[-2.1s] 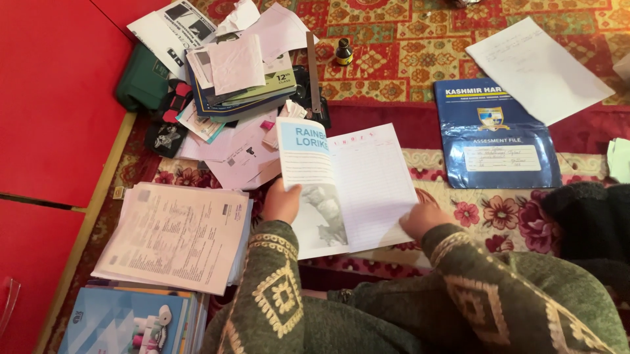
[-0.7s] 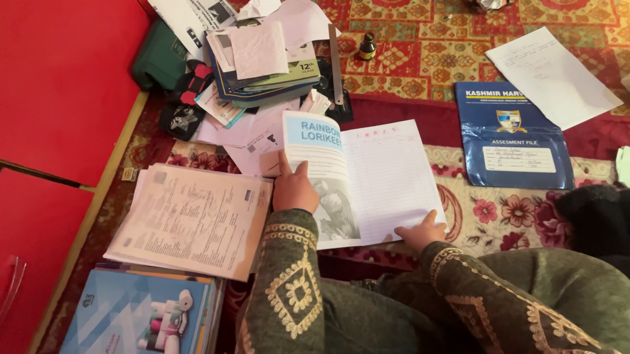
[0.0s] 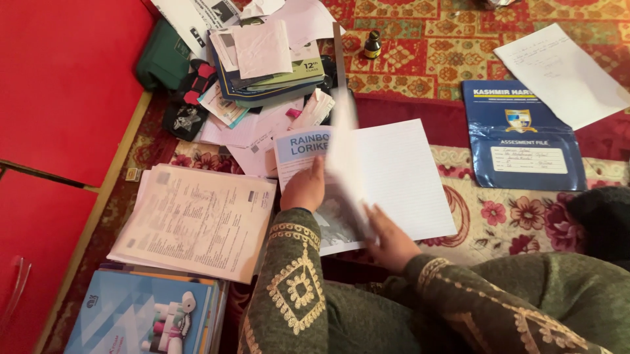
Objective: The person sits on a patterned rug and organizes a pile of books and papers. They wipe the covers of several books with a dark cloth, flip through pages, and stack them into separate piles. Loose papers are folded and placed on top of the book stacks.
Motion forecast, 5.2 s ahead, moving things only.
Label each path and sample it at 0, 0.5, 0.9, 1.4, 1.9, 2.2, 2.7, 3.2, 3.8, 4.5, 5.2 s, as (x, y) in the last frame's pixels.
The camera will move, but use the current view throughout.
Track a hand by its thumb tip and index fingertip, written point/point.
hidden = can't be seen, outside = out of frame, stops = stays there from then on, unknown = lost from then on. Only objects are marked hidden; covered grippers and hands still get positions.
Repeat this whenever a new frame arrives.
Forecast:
parrot-cover notebook: (362, 185) (360, 185) (359, 183) (364, 182) (363, 183) (364, 183) (359, 183) (355, 182) (359, 186) (395, 179) (359, 162)
left hand: (324, 167)/(315, 171) (306, 178)/(302, 180) (303, 176)/(297, 175) (303, 176)/(298, 176) (307, 177)/(298, 180) (307, 179)/(299, 182) (303, 182)/(297, 183) (309, 183)/(302, 183) (301, 186)/(274, 173) (373, 216)/(357, 209) (378, 188)/(361, 176)
right hand: (366, 241)/(370, 205) (400, 233)/(434, 206) (399, 230)/(435, 197) (379, 227)/(396, 185) (373, 231)/(369, 206) (368, 228)/(370, 201) (419, 208)/(442, 194) (421, 200)/(425, 192) (428, 195)/(434, 188) (444, 176)/(429, 196) (365, 232)/(368, 200)

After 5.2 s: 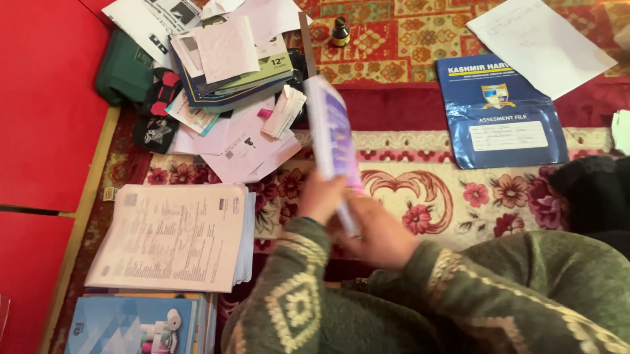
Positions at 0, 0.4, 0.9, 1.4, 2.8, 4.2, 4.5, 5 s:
parrot-cover notebook: (333, 152) (319, 168) (318, 170) (318, 167) (385, 173) (379, 175) (378, 175) (385, 178)
handwritten white sheet: (540, 44) (540, 44) (540, 44) (540, 44) (536, 45) (489, 110) stops
left hand: (355, 176)/(340, 166) (297, 184)/(290, 170) (296, 182)/(291, 170) (304, 175)/(301, 166) (434, 177)/(412, 153) (436, 183)/(410, 155) (435, 183)/(411, 155) (401, 187)/(384, 171)
right hand: (342, 224)/(344, 190) (386, 229)/(381, 219) (399, 201)/(394, 188) (553, 143)/(568, 125) (557, 98)/(548, 91) (470, 175)/(471, 158) (468, 178)/(466, 160) (437, 198)/(436, 203)

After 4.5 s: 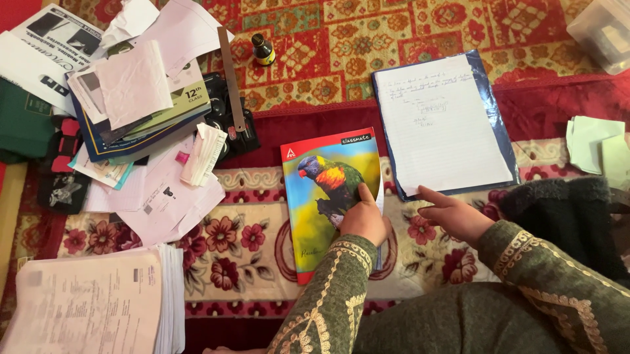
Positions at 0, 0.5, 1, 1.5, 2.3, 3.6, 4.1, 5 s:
parrot-cover notebook: (332, 204) (341, 205) (352, 195) (424, 119) (444, 124) (461, 102) stops
printed ID photocopy sheets: (167, 196) (167, 196) (167, 196) (167, 196) (167, 196) (167, 196) (167, 196) (227, 200)
small pink packet: (182, 157) (182, 157) (182, 157) (182, 157) (182, 157) (182, 157) (182, 157) (228, 168)
narrow folded white paper: (204, 154) (204, 154) (204, 154) (204, 154) (204, 154) (204, 154) (204, 154) (271, 158)
left hand: (385, 221)/(358, 186) (350, 226)/(331, 206) (322, 217)/(305, 214) (391, 140)/(382, 146) (405, 159)/(390, 137) (223, 227)/(218, 207) (137, 232)/(136, 223) (176, 236)/(173, 220)
right hand: (422, 210)/(421, 185) (392, 231)/(394, 233) (397, 225)/(399, 212) (488, 146)/(489, 134) (500, 145)/(501, 133) (442, 184)/(432, 161) (266, 188)/(270, 172) (304, 176)/(309, 178)

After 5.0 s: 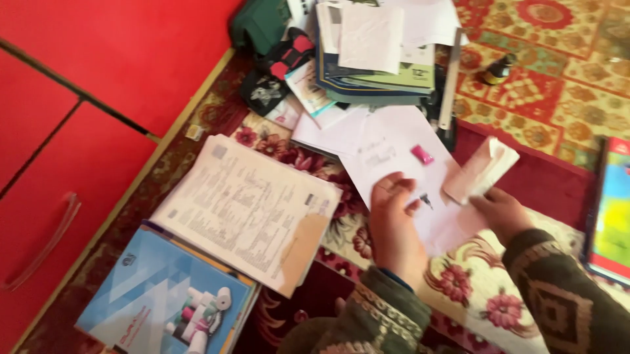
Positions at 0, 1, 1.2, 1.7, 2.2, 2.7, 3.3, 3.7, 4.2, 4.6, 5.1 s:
printed ID photocopy sheets: (413, 182) (455, 249) (465, 256) (451, 233) (505, 269) (542, 265) (522, 249) (524, 246) (528, 237) (539, 236) (550, 259)
small pink packet: (422, 154) (454, 220) (467, 224) (446, 204) hidden hidden hidden hidden hidden hidden (457, 170)
narrow folded white paper: (480, 170) (527, 198) stops
left hand: (408, 193)/(404, 177) (388, 221)/(369, 193) (396, 230)/(381, 208) (389, 217)/(378, 203) (484, 306)/(446, 266) (431, 238)/(421, 224) (435, 238)/(433, 243) (435, 237)/(432, 246) (438, 236)/(431, 244) (445, 237)/(440, 245) (463, 241)/(448, 235)
right hand: (471, 198)/(470, 202) (502, 245)/(508, 243) (522, 264)/(528, 273) (511, 283)/(525, 302) (524, 280)/(504, 270) (547, 291)/(552, 267) (533, 279)/(534, 254) (536, 276)/(541, 256) (534, 270)/(542, 250) (537, 265)/(547, 251) (548, 266)/(557, 258)

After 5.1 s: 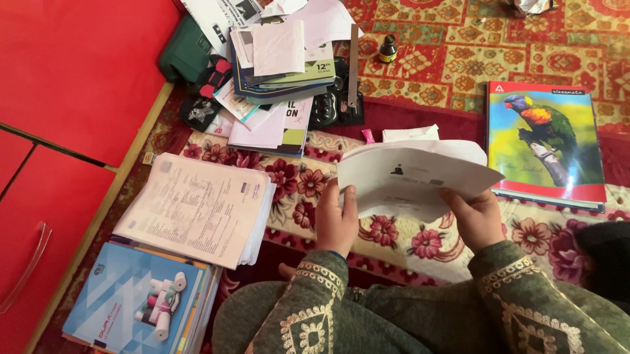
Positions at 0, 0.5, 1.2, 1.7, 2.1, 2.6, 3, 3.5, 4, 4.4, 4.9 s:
printed ID photocopy sheets: (415, 179) (410, 173) (401, 190) (390, 190) (318, 150) (197, 194) (197, 202) (182, 213) stops
Physical Education lab manual: (283, 126) (283, 126) (283, 126) (283, 126) (283, 126) (283, 126) (283, 126) (283, 126) (283, 126) (281, 127) (312, 120)
lined white sheet: (259, 129) (259, 129) (259, 129) (259, 129) (259, 129) (259, 129) (259, 129) (259, 129) (259, 129) (259, 129) (272, 133)
left hand: (354, 184)/(348, 184) (361, 195)/(348, 188) (361, 204)/(356, 197) (354, 200)/(344, 190) (294, 179)/(284, 168) (222, 224)/(214, 222) (217, 250)/(201, 233) (218, 193)/(182, 198) (253, 161)/(233, 154) (279, 156)/(276, 143) (247, 172)/(263, 168)
right hand: (439, 192)/(444, 183) (441, 196)/(444, 183) (432, 208)/(435, 186) (422, 212)/(421, 182) (419, 207)/(416, 194) (419, 220)/(410, 214) (419, 223)/(411, 218) (403, 225)/(398, 219) (347, 179)/(351, 166) (294, 137)/(301, 143) (354, 116)/(358, 104)

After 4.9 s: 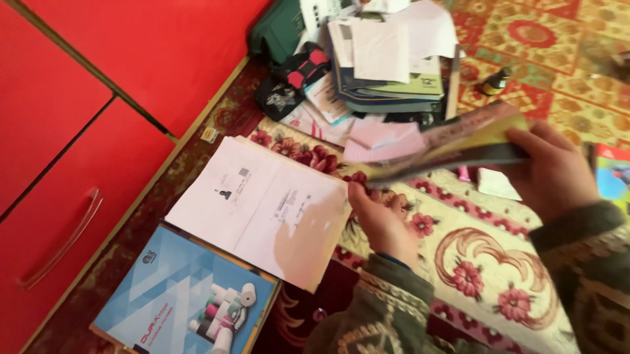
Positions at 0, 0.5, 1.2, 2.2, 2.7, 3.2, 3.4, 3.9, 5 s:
Physical Education lab manual: (448, 146) (508, 249) (474, 258) (484, 267) (480, 259) (480, 270) (492, 237) (502, 271) (603, 272)
dark cloth: hidden hidden outside (457, 226) (455, 290) (486, 271) (515, 273) (629, 279) outside
lined white sheet: (382, 146) (379, 167) stops
small folded paper note: (379, 135) (375, 152) stops
left hand: (363, 187)/(367, 184) (443, 238)/(437, 233) (412, 256)/(402, 248) (430, 258)/(419, 259) (429, 261)/(412, 250) (455, 265)/(438, 250) (456, 239)/(446, 225) (485, 306)/(485, 302) (487, 283)/(523, 256)
right hand: (497, 153)/(505, 141) (581, 292)/(566, 277) outside (447, 241)/(440, 210) (457, 299)/(443, 272) (486, 262)/(497, 243) (513, 262)/(518, 244) (625, 275)/outside (565, 280)/(574, 250)

